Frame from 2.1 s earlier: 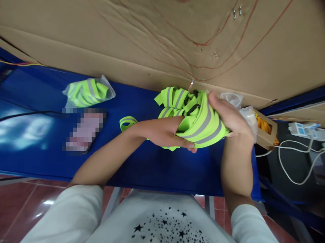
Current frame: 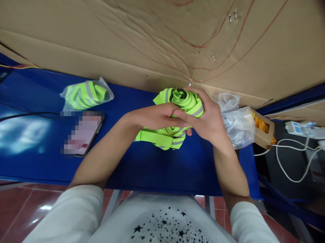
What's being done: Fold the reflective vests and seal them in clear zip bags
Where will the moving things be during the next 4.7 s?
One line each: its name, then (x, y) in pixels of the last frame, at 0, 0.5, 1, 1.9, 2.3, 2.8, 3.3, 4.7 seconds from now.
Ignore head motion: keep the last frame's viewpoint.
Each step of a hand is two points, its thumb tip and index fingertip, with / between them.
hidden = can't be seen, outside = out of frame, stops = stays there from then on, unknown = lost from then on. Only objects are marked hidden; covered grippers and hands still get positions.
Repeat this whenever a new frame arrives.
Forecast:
neon green reflective strap vest: (187, 106) (208, 93) (187, 95) (192, 116) (188, 101) (185, 98) (186, 96) (191, 83)
clear zip bag: hidden hidden hidden (215, 88) (205, 72) (213, 56) (218, 78) (209, 40)
left hand: (192, 130)/(190, 135) (202, 104)/(195, 93) (178, 88)/(182, 88) (197, 109)/(191, 99) (182, 88)/(181, 88) (187, 94)/(180, 82) (193, 103)/(189, 85) (179, 99)/(178, 63)
right hand: (174, 113)/(184, 92) (202, 88)/(200, 82) (192, 97)/(193, 78) (215, 100)/(213, 95) (214, 95)/(213, 94) (203, 101)/(202, 101) (198, 100)/(204, 114) (186, 102)/(189, 91)

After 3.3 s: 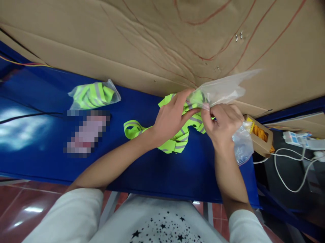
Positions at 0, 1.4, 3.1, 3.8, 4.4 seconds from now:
neon green reflective strap vest: (192, 103) (199, 92) (201, 115) (191, 123) (187, 117)
clear zip bag: (223, 88) (218, 56) (218, 114) (199, 112) (195, 107)
left hand: (199, 109)/(195, 92) (190, 106)/(189, 73) (213, 152)/(230, 101) (193, 93)/(200, 101) (184, 87)/(192, 94)
right hand: (203, 107)/(208, 120) (193, 108)/(195, 98) (215, 102)/(207, 107) (226, 115)/(227, 107) (222, 116)/(222, 115)

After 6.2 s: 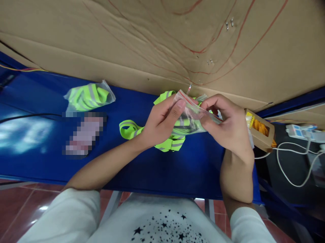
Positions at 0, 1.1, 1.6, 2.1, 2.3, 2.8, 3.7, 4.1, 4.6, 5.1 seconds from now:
neon green reflective strap vest: (187, 122) (187, 124) (186, 125) (138, 100) (133, 94) stops
clear zip bag: (193, 115) (189, 120) (190, 120) (139, 92) (130, 87) stops
neon green reflective strap vest: (168, 143) (168, 143) (168, 143) (168, 143) (168, 143) (168, 143) (154, 146) (153, 154) (150, 168) (166, 175)
clear zip bag: hidden hidden hidden (204, 106) (204, 106) (204, 106) (235, 107) (207, 113) stops
left hand: (187, 103)/(198, 107) (186, 110)/(188, 115) (192, 116)/(189, 117) (129, 71)/(128, 79) (114, 62)/(109, 52) (169, 121)/(171, 117) (174, 162)/(180, 147) (168, 173)/(178, 165) (173, 192)/(179, 187) (162, 174)/(179, 166)
right hand: (201, 116)/(202, 116) (193, 116)/(193, 114) (191, 116)/(192, 118) (202, 118)/(198, 111) (194, 125)/(190, 118) (208, 117)/(202, 114) (236, 117)/(236, 113) (199, 152)/(192, 142) (173, 161)/(166, 148) (177, 149)/(177, 137)

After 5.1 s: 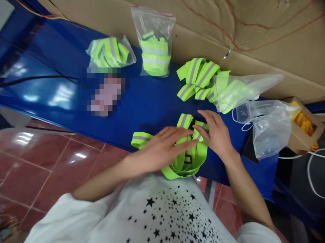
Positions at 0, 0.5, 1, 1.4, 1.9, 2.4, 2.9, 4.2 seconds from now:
neon green reflective strap vest: (180, 150) (194, 155) (193, 164) (190, 166) (173, 210) (167, 199) (183, 162) (187, 148)
left hand: (176, 148)/(197, 144) (194, 126)/(198, 116) (190, 137)/(200, 120) (189, 132)/(197, 121) (183, 143)/(188, 134) (184, 141)/(189, 134) (194, 136)/(196, 129) (194, 138)/(196, 130)
right hand: (195, 128)/(197, 115) (209, 131)/(208, 121) (215, 126)/(210, 120) (211, 130)/(207, 121) (195, 156)/(198, 136) (191, 144)/(198, 122) (195, 136)/(193, 121) (196, 138)/(194, 124)

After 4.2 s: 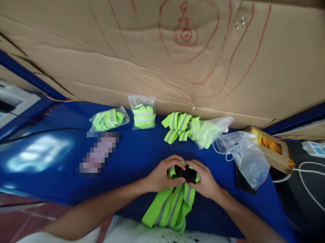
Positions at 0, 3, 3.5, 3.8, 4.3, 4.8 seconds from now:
neon green reflective strap vest: (174, 197) (191, 143) (191, 147) (191, 151) (192, 161) (189, 162)
left hand: (184, 182)/(185, 172) (59, 71)/(64, 63) unknown

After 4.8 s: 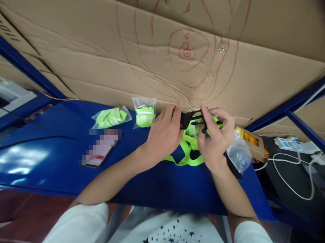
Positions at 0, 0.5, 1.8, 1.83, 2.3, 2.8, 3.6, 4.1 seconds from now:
neon green reflective strap vest: (190, 138) (191, 136) (195, 138) (194, 138) (189, 140) (190, 138) (188, 140) (183, 147)
left hand: (178, 127)/(183, 102) (189, 129)/(190, 96) (201, 130)/(198, 120) (201, 128)/(198, 119) (196, 129)/(188, 126) (198, 129)/(194, 122) (201, 134)/(194, 115) (198, 139)/(195, 130)
right hand: (208, 125)/(203, 104) (201, 125)/(199, 102) (206, 118)/(198, 115) (204, 120)/(196, 118) (201, 123)/(186, 127) (199, 126)/(192, 125) (194, 120)/(198, 104) (190, 133)/(188, 119)

